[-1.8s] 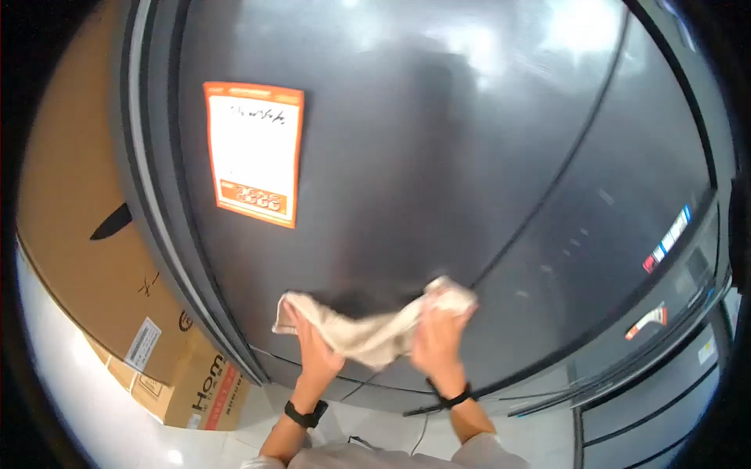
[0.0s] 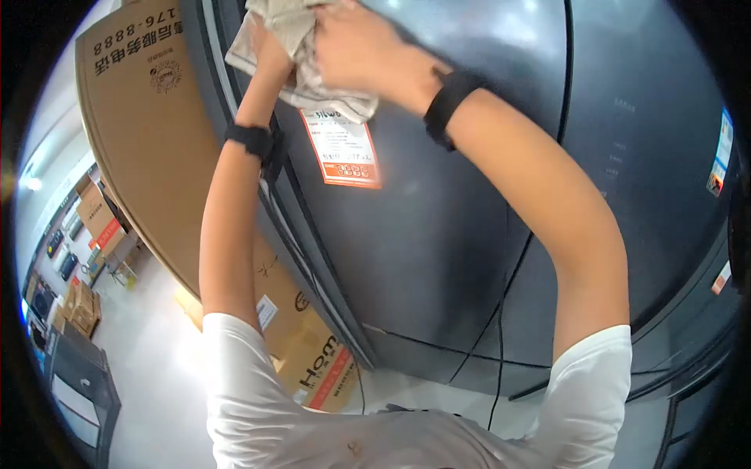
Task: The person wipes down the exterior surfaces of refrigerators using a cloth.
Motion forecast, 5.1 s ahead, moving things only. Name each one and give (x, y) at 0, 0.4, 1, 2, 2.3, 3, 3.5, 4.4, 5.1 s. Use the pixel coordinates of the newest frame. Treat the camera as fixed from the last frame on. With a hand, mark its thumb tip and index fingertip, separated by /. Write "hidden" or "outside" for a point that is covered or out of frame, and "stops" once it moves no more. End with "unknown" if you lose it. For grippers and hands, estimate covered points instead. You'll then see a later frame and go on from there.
beige cleaning cloth: (303, 59) (403, 43) (553, 75) (671, 185) (576, 248) (382, 251) (410, 284) (535, 295) (580, 324)
left hand: (298, 16)/outside outside (506, 22)/outside (659, 189)/(661, 162) (542, 249)/(525, 223) (368, 256)/(345, 241) (406, 309)/(394, 283) (501, 307)/(503, 268) (567, 325)/(569, 295)
right hand: (332, 47)/(327, 22) outside (592, 37)/outside (673, 171)/(694, 128) (638, 248)/(662, 223) (401, 257)/(404, 222) (442, 263)/(451, 229) (587, 296)/(611, 283) (593, 320)/(612, 309)

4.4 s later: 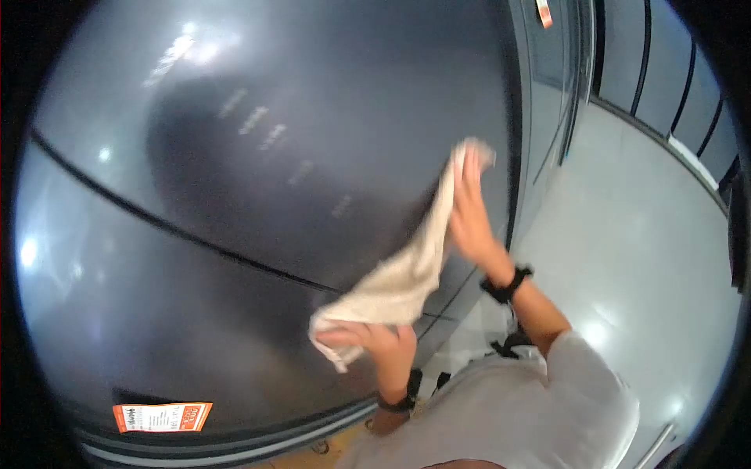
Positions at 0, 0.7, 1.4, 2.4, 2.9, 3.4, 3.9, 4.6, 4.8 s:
beige cleaning cloth: (405, 276) (473, 211) (329, 339) (385, 355) (444, 288) (530, 257) (541, 256) (579, 142) (598, 128)
left hand: (398, 311)/(352, 301) (464, 229)/(432, 213) (327, 374)/(283, 379) unknown
right hand: (446, 204)/(451, 164) (477, 189)/(480, 161) (368, 348)/(354, 333) (393, 319)/(382, 303) (460, 264)/(484, 243) (564, 255)/(544, 218) (562, 242)/(556, 217) (590, 155)/(579, 143) (598, 125)/(589, 117)

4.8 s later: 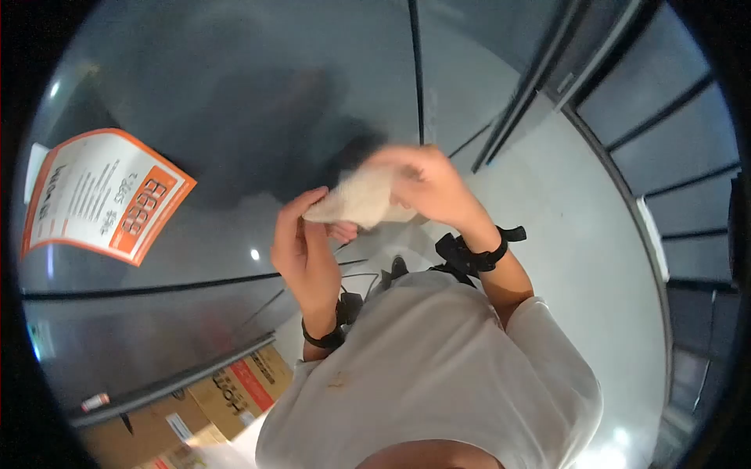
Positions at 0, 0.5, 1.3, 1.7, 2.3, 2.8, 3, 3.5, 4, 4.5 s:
beige cleaning cloth: (361, 199) (411, 134) (487, 100) (487, 105) (440, 118) (341, 140) (348, 105) (395, 69) (422, 12) outside
left hand: (316, 211)/(320, 191) (391, 174)/(363, 158) (452, 142)/(435, 129) (461, 150)/(447, 141) (411, 165)/(409, 160) (311, 175)/(276, 158) (329, 161)/(292, 136) (392, 123)/(357, 95) (407, 56)/(388, 30) outside
right hand: (387, 185)/(365, 169) (429, 88)/(408, 97) (539, 57)/(511, 56) (530, 58)/(505, 56) (483, 64)/(459, 57) (386, 121)/(389, 84) (399, 80)/(403, 44) (439, 58)/(436, 29) (453, 5)/outside outside

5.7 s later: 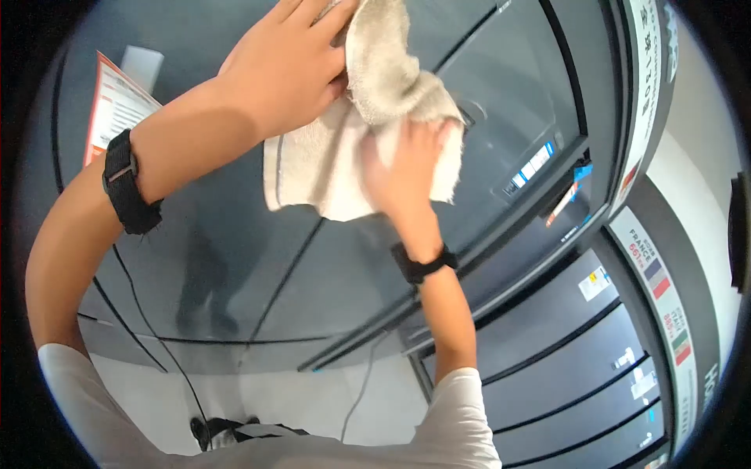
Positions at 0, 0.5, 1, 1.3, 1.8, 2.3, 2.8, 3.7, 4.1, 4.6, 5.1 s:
beige cleaning cloth: (358, 129) outside outside outside (510, 150) (511, 167) (547, 134) (332, 264) (195, 292) (158, 322) (245, 254)
right hand: (363, 134)/(399, 93) outside outside (496, 20)/outside (516, 176)/(533, 160) (501, 185)/(506, 171) (541, 149)/(548, 135) (345, 270)/(355, 245) (217, 312)/(215, 291) (159, 338)/(147, 328) (286, 266)/(285, 250)

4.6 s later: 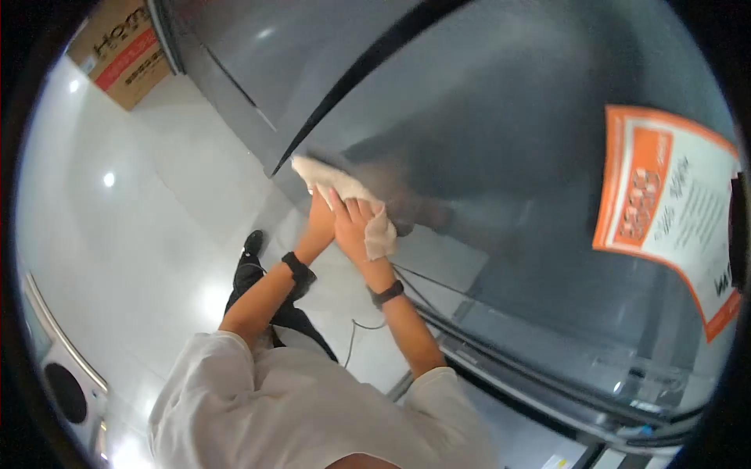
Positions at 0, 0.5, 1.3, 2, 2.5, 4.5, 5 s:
beige cleaning cloth: (350, 197) (526, 289) (512, 362) (533, 389) (539, 391) (593, 427) (571, 408)
left hand: (348, 203)/(343, 186) (506, 308)/(532, 282) (507, 366)/(523, 354) (517, 389)/(529, 381) (532, 392)/(541, 384) (603, 433)/(617, 434) (569, 411)/(581, 413)
right hand: (340, 218)/(336, 198) (525, 313)/(540, 307) (506, 364)/(519, 361) (537, 393)/(548, 393) (537, 396)/(544, 394) (584, 426)/(591, 426) (561, 409)/(572, 407)

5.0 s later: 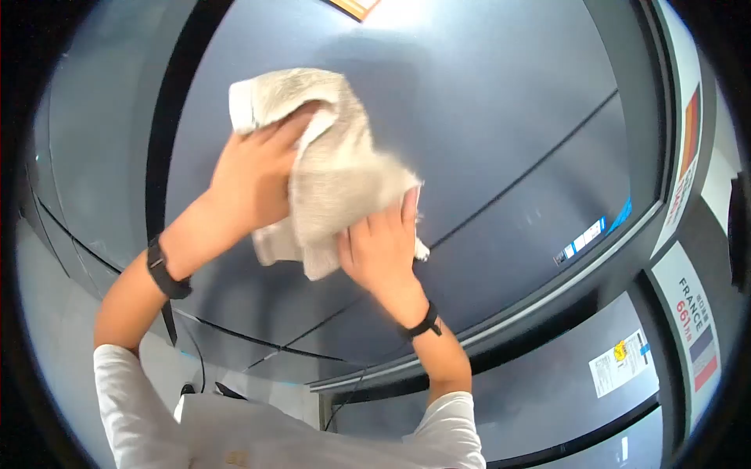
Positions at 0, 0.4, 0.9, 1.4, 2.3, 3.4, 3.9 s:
beige cleaning cloth: (329, 170) (262, 100) (208, 188) (195, 218) (190, 271) (325, 291) (415, 325)
left hand: (315, 168)/(334, 122) (220, 111)/(223, 68) (183, 172)/(198, 158) (181, 211)/(183, 176) (174, 264)/(178, 249) (312, 310)/(309, 267) (392, 337)/(396, 316)
right hand: (358, 225)/(368, 188) (279, 181)/(291, 156) (217, 233)/(231, 203) (199, 258)/(214, 235) (183, 286)/(192, 264) (319, 300)/(346, 295) (401, 324)/(434, 326)

